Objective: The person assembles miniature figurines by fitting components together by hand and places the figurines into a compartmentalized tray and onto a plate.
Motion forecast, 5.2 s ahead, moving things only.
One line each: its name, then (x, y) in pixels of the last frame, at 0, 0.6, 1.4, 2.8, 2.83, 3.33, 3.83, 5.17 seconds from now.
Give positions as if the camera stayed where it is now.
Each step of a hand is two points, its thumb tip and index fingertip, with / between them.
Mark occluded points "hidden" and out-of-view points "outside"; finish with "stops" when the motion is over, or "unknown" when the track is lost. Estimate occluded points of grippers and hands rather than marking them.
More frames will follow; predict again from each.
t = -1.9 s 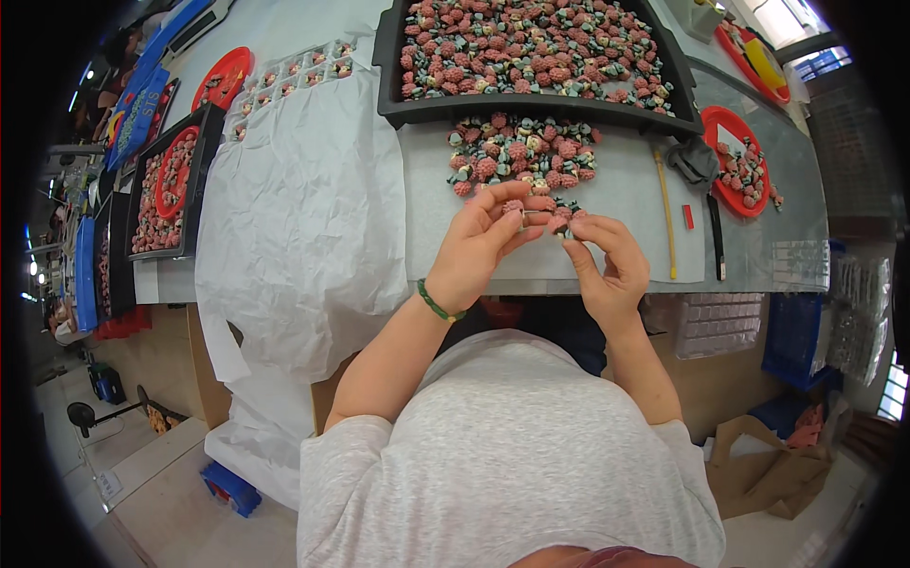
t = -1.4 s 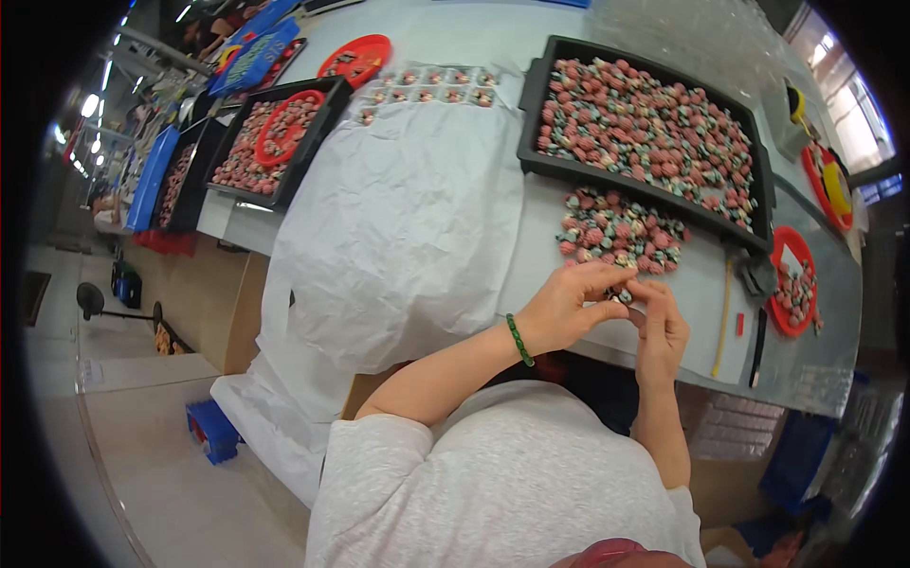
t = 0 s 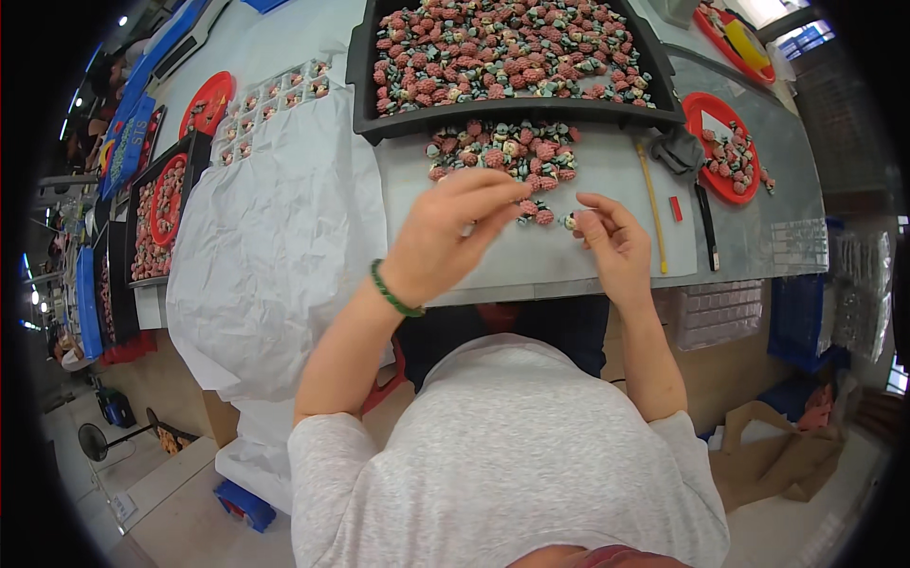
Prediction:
pink and teal miniature figurine: (574, 222) (533, 227) (512, 218) hidden hidden (498, 223) hidden hidden
pink and teal miniature figurine: (542, 217) (542, 217) (542, 217) (533, 225) (533, 225) (531, 229) (529, 227) (747, 216)
left hand: (512, 206)/(517, 185) (524, 222)/(533, 204) (496, 207)/(509, 191) (522, 217)/(535, 206) (521, 215)/(534, 207) (520, 223)/(532, 201) (516, 209)/(533, 205) (555, 256)/(559, 248)
right hand: (580, 216)/(582, 190) (546, 239)/(546, 224) (548, 221)/(558, 198) (546, 235)/(543, 217) (548, 232)/(542, 216) (543, 247)/(561, 210) (554, 235)/(538, 221) (732, 216)/(750, 205)

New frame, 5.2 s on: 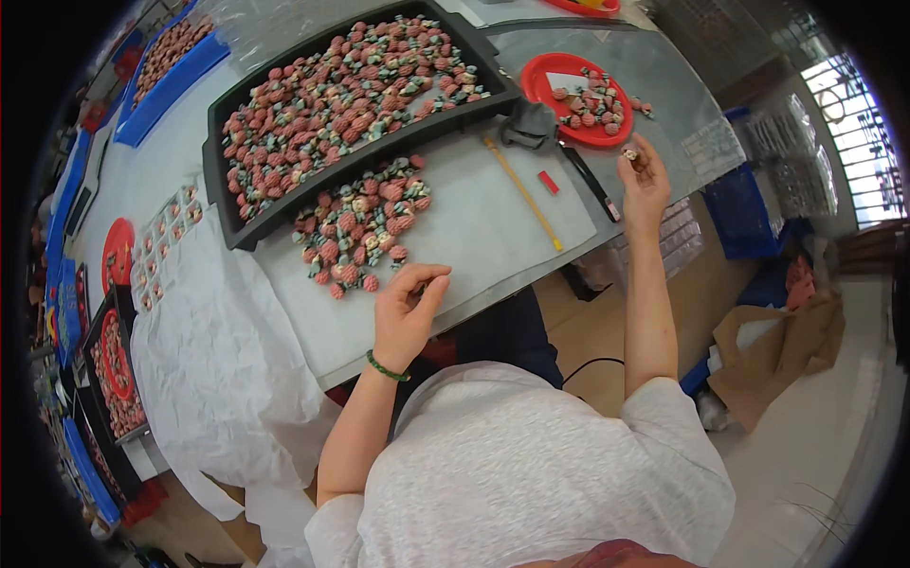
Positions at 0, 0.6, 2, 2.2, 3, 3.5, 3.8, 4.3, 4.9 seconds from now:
pink and teal miniature figurine: (630, 153) (643, 149) (642, 151) (641, 151) (642, 151) (642, 151) (646, 151) (630, 153) (442, 258)
right hand: (614, 161)/(629, 141) (636, 155)/(645, 137) (651, 150)/(650, 140) (650, 150)/(649, 141) (661, 153)/(659, 144) (661, 154)/(660, 144) (659, 152)/(659, 142) (641, 148)/(632, 142) (439, 234)/(432, 223)

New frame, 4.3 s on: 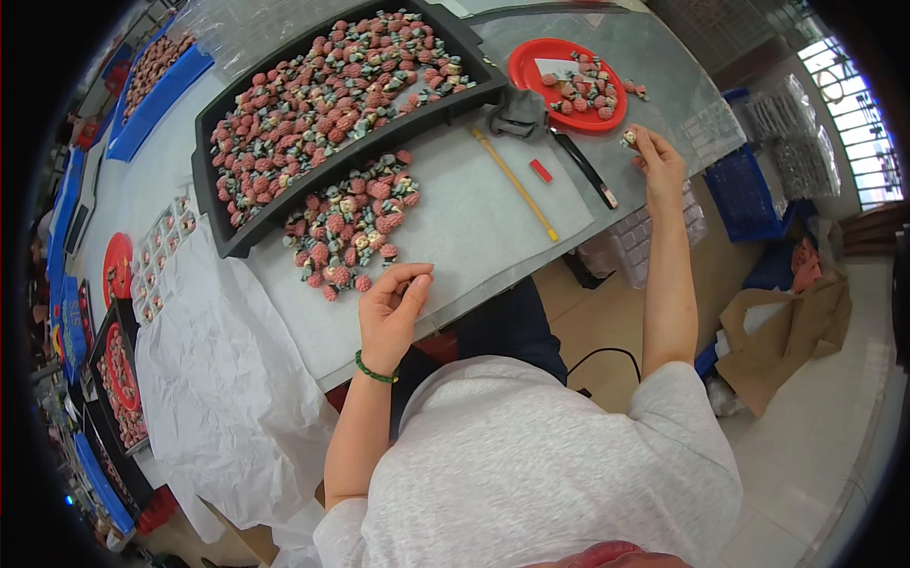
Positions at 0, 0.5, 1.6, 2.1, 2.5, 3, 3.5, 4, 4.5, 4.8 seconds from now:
pink and teal miniature figurine: (628, 138) (431, 257) (400, 284) (398, 288) (394, 287) (391, 297) (369, 304) hidden hidden hidden
left hand: (424, 280)/(430, 269) (410, 248)/(432, 239) (397, 264)/(409, 257) (392, 262)/(409, 256) (381, 260)/(408, 257) (396, 287)/(395, 260) (385, 288)/(377, 253) (238, 227)/(218, 200) (187, 254)/(164, 267) (182, 252)/(154, 266)
right hand: (639, 133)/(631, 127) (431, 230)/(424, 219) (415, 278)/(416, 296) (422, 270)/(411, 290) (424, 269)/(411, 276) (428, 288)/(430, 256) (401, 282)/(398, 265) (411, 237)/(392, 237) (439, 232)/(427, 233) (423, 213)/(421, 192)

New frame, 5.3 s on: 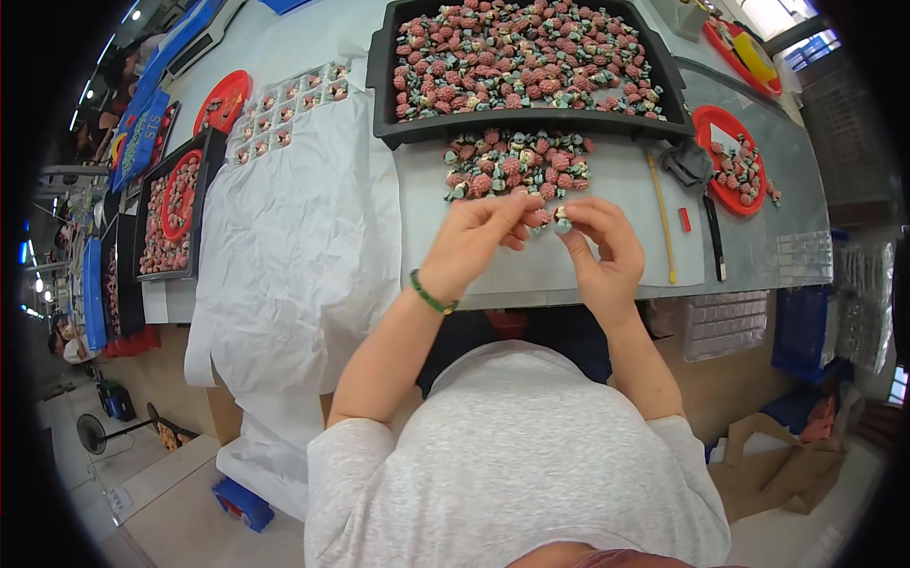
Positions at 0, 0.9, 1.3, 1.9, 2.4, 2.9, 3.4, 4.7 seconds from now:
pink and teal miniature figurine: (562, 219) (515, 226) (512, 235) (507, 247) (511, 243) (516, 239) (526, 226) hidden
pink and teal miniature figurine: hidden (542, 218) (554, 217) (539, 227) (538, 232) (541, 240) (533, 246) hidden
left hand: (524, 205)/(539, 203) (503, 216)/(517, 197) (521, 214)/(530, 207) (523, 208)/(543, 206) (536, 212)/(545, 210) (525, 238)/(543, 214) (525, 234)/(533, 209) (339, 114)/(306, 108)
right hand: (568, 227)/(570, 207) (548, 247)/(560, 226) (553, 233)/(556, 206) (552, 243)/(551, 223) (549, 245)/(549, 228) (553, 255)/(568, 227) (547, 251)/(550, 229) (569, 216)/(567, 205)

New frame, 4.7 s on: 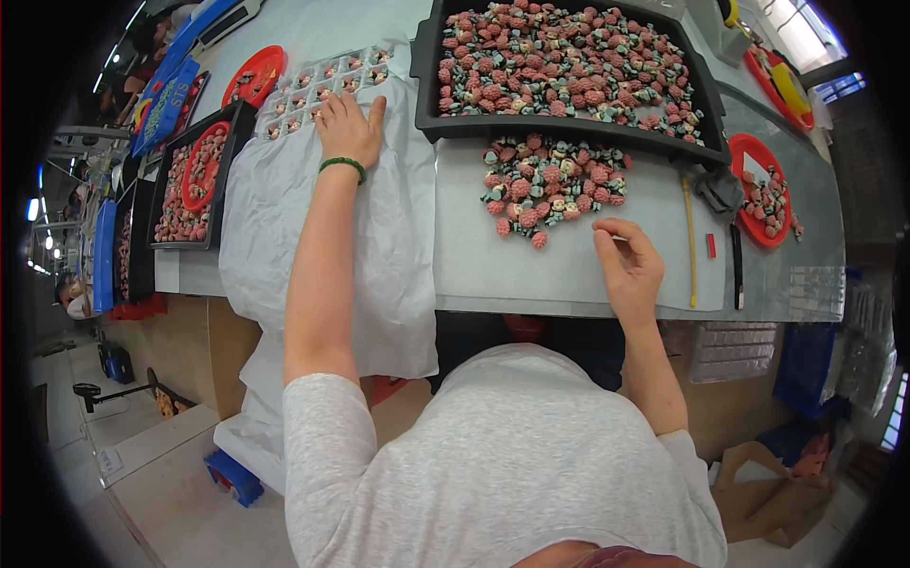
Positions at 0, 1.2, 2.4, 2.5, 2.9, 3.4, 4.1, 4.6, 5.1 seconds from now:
pink and teal miniature figurine: hidden (577, 238) (552, 230) (552, 229) (541, 233) (543, 237) (556, 230) (551, 236) (547, 243)
pink and teal miniature figurine: hidden hidden (585, 205) (585, 206) (586, 230) (582, 241) (590, 234) (589, 249) (582, 254)
left hand: (376, 102)/(342, 92) (573, 230)/(579, 221) (540, 213)/(564, 204) (542, 210)/(565, 204) (566, 222)/(575, 218) (575, 236)/(580, 227) (577, 227)/(588, 212) (577, 243)/(591, 226) (569, 249)/(580, 227)
right hand: (602, 233)/(601, 222) (588, 252)/(587, 233) (610, 218)/(618, 201) (603, 212)/(605, 194) (598, 240)/(604, 218) (647, 145)/(642, 147) (640, 395)/(646, 393) (631, 322)/(634, 292) (587, 268)/(602, 244)

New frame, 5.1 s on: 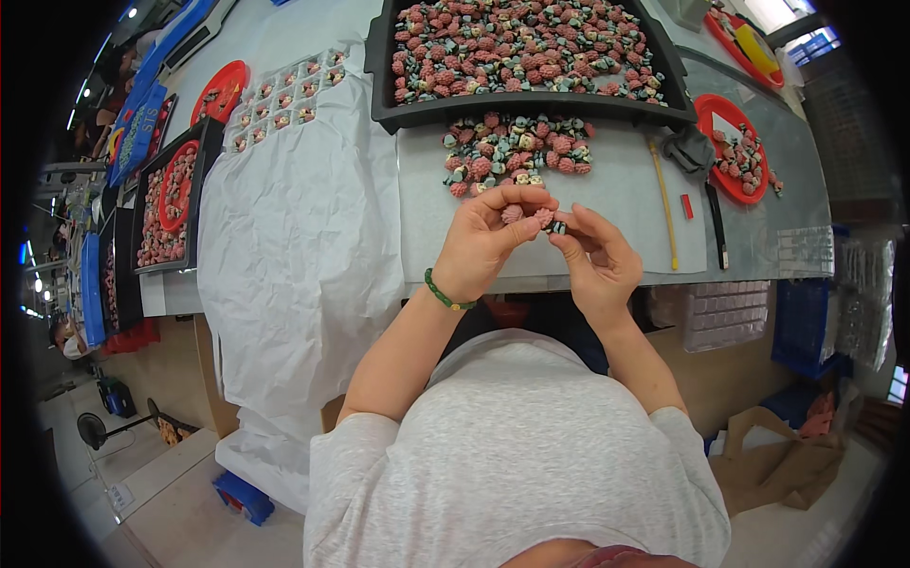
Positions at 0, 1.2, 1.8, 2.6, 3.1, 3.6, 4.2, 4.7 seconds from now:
pink and teal miniature figurine: (549, 222) (355, 90) (346, 94) (334, 100) stops
pink and teal miniature figurine: hidden (537, 183) (537, 183) (555, 198) (533, 211) (540, 202) (512, 213) hidden
pink and teal miniature figurine: hidden hidden hidden hidden (583, 166) (583, 166) (590, 157) (546, 209)
left hand: (535, 218)/(544, 195) (375, 100)/(363, 83) (364, 97)/(328, 85) (524, 179)/(537, 168) (527, 199)/(538, 188) (527, 197)/(541, 182) (509, 184)/(531, 179) (539, 198)/(555, 191)
right hand: (557, 237)/(570, 210) (566, 205)/(551, 200) (547, 213)/(545, 204) (567, 178)/(556, 174) (555, 205)/(553, 195) (545, 225)/(553, 209) (588, 171)/(590, 148) (565, 229)/(568, 205)

